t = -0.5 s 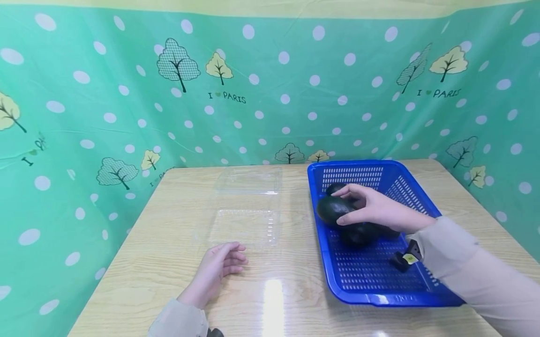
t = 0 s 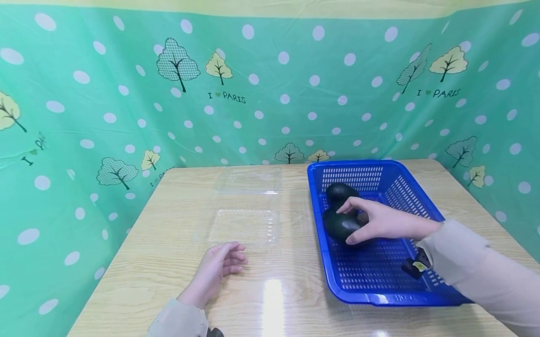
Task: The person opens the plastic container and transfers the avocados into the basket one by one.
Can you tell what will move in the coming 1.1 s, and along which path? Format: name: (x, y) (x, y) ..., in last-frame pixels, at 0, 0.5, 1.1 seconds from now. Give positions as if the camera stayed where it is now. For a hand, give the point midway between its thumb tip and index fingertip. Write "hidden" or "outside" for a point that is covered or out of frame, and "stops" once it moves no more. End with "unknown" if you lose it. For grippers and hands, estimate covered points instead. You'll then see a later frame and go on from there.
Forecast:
dark green avocado: (342, 227) (349, 249) hidden
right hand: (341, 229) (347, 252) unknown

